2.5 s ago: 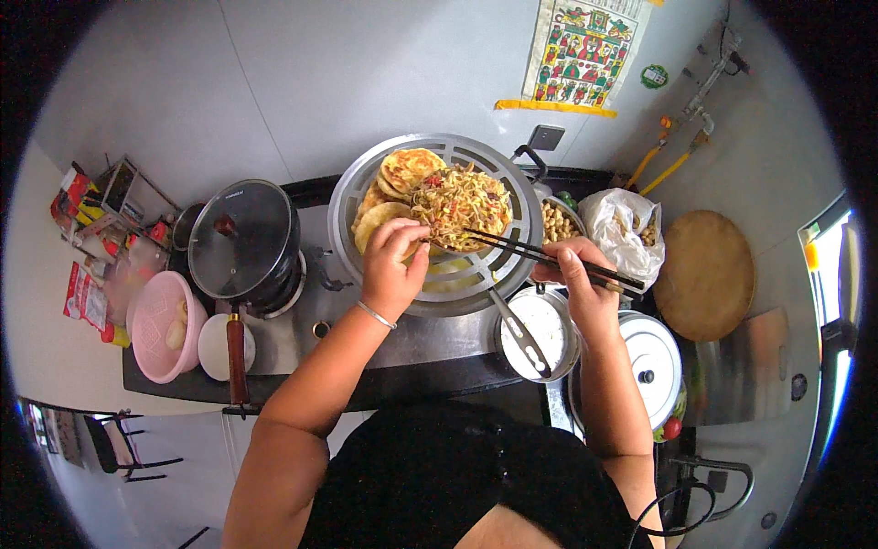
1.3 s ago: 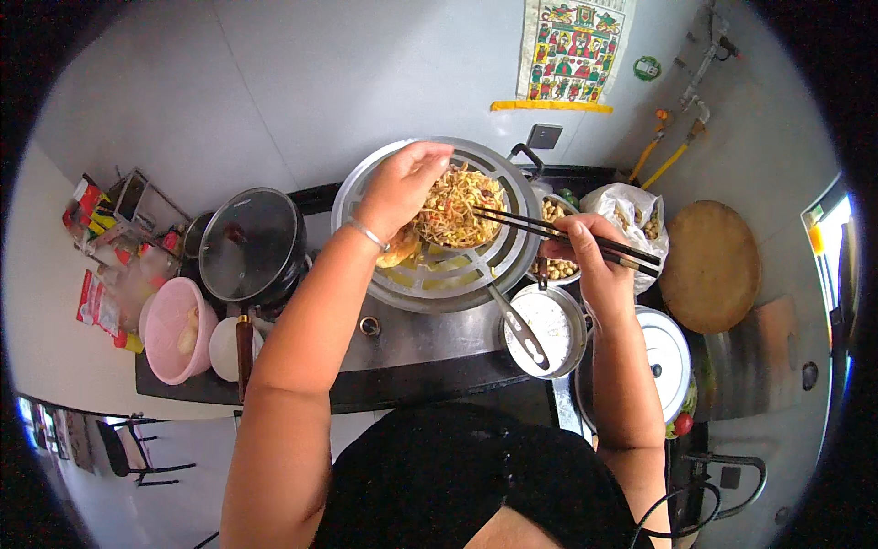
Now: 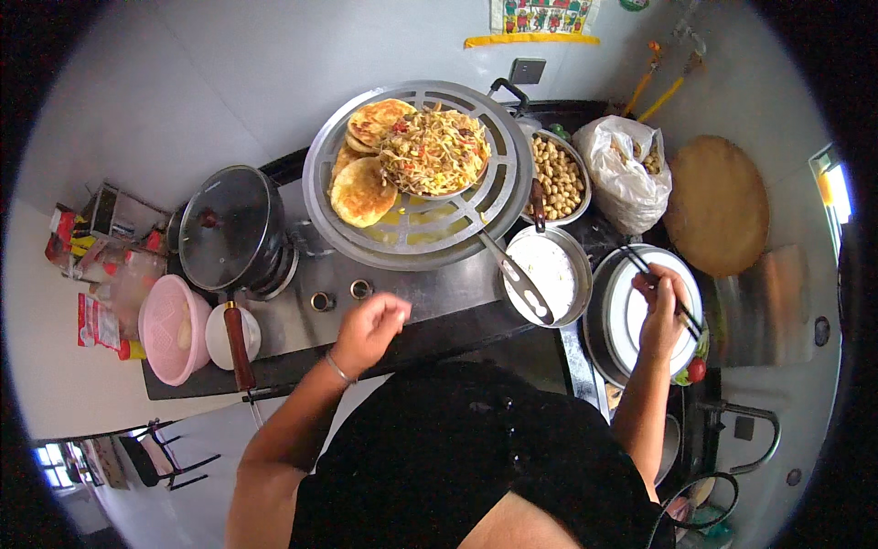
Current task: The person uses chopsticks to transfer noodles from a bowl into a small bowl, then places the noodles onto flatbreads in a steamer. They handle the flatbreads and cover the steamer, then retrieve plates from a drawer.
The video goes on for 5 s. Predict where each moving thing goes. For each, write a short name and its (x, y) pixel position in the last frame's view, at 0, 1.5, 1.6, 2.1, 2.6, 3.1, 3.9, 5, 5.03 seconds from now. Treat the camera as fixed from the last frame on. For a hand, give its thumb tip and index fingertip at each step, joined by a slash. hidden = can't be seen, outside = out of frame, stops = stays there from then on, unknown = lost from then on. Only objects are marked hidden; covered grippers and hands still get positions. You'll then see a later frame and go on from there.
black chopsticks: (661, 291) (551, 293) stops
dish rack drawer: hidden (396, 366) (395, 375) (407, 417) (399, 440) stops
round white plate: hidden hidden hidden hidden (371, 366) (371, 371) (371, 421) (470, 430) (469, 431)
left hand: (401, 316)/(407, 311) (397, 379)/(388, 363) (398, 385)/(391, 368) (411, 428)/(407, 416) (362, 380)/(350, 375) (360, 363)/(352, 363) (360, 442)/(355, 439) (369, 366)/(362, 361) (366, 367)/(359, 363)
right hand: (665, 277)/(653, 269) (589, 384)/(601, 355) (584, 394)/(593, 368) (545, 410)/(544, 388) (504, 440)/(505, 422) (487, 450)/(488, 435) (434, 430)/(432, 421) (493, 450)/(495, 434) (493, 451)/(495, 434)

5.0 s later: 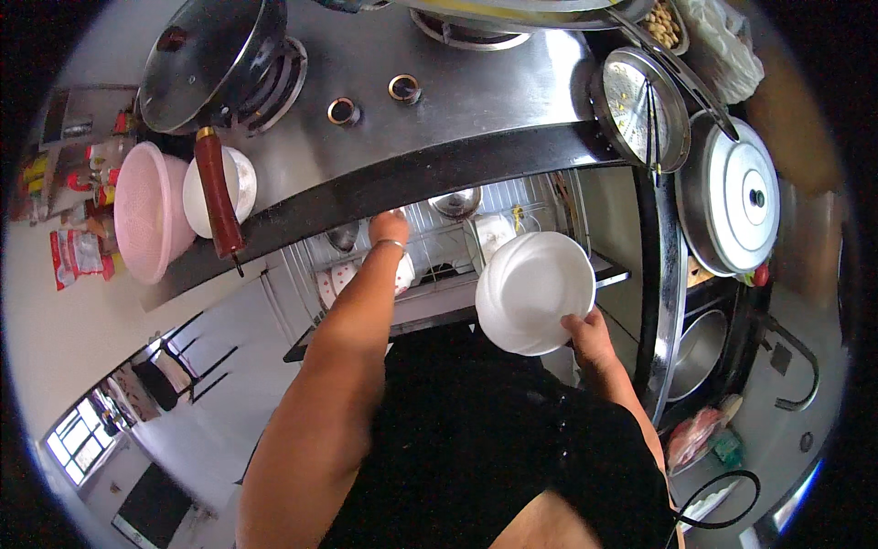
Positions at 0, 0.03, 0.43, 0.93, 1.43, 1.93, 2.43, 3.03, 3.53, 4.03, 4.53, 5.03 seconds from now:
round white plate: (535, 292) (534, 293) (531, 283) (527, 276) (542, 287) (542, 275) (459, 260) (373, 274) (376, 238) (377, 214) (372, 209) (392, 209)
squarish white plate: (399, 215) (398, 216) (377, 248) (377, 265) (394, 224) hidden hidden hidden (405, 208) stops
left hand: (400, 211)/(390, 208) (396, 213)/(387, 210) (352, 259)/(354, 256) (363, 283)/(363, 277) (389, 219)/(381, 223) (424, 209)/(402, 191) (456, 313)/(457, 284) (364, 293)/(365, 288) (361, 225)/(354, 229) (367, 186)/(356, 188) (358, 197)/(350, 193) (376, 207)/(374, 194)
right hand: (566, 321)/(564, 299) (565, 321)/(564, 299) (559, 313)/(559, 290) (558, 303)/(556, 279) (573, 315)/(571, 296) (573, 305)/(572, 283) (486, 271)/(483, 260) (417, 276)/(416, 278) (499, 298)/(491, 299) (527, 316)/(518, 315) (541, 311)/(532, 310) (581, 315)/(571, 312)

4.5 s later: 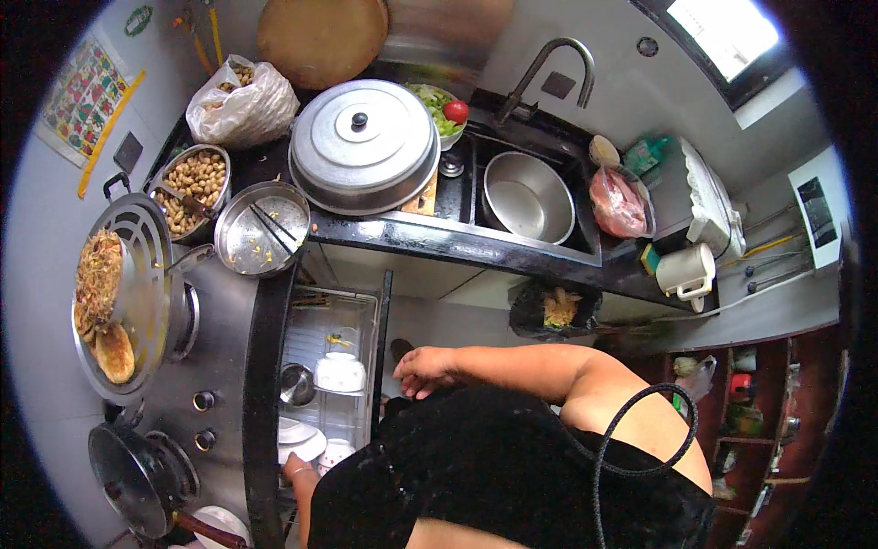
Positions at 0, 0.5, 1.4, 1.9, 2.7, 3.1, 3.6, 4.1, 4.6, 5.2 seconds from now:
dish rack drawer: (376, 398) (376, 398) (376, 398) (328, 408) stops
domed metal steamer lid: (364, 143) (364, 143) (364, 143) (364, 143) (362, 143) (370, 132) (257, 107) (96, 265) (109, 308) (116, 315)
left hand: (287, 450)/(283, 453) (301, 441)/(292, 437) (305, 427)/(292, 440) (312, 427)/(300, 432) (307, 443)/(302, 444) (308, 439)/(301, 440) (304, 435)/(298, 436) (312, 440)/(305, 440) (311, 454)/(305, 453) (311, 453)/(310, 452)
right hand: (396, 373)/(397, 377) (413, 338)/(411, 344) (368, 280)/(368, 292) (365, 206)/(358, 215) (365, 127)/(364, 116) (379, 108)/(379, 98) (281, 35)/(280, 32) (72, 207)/(68, 206) (83, 271)/(79, 269) (88, 281)/(84, 274)

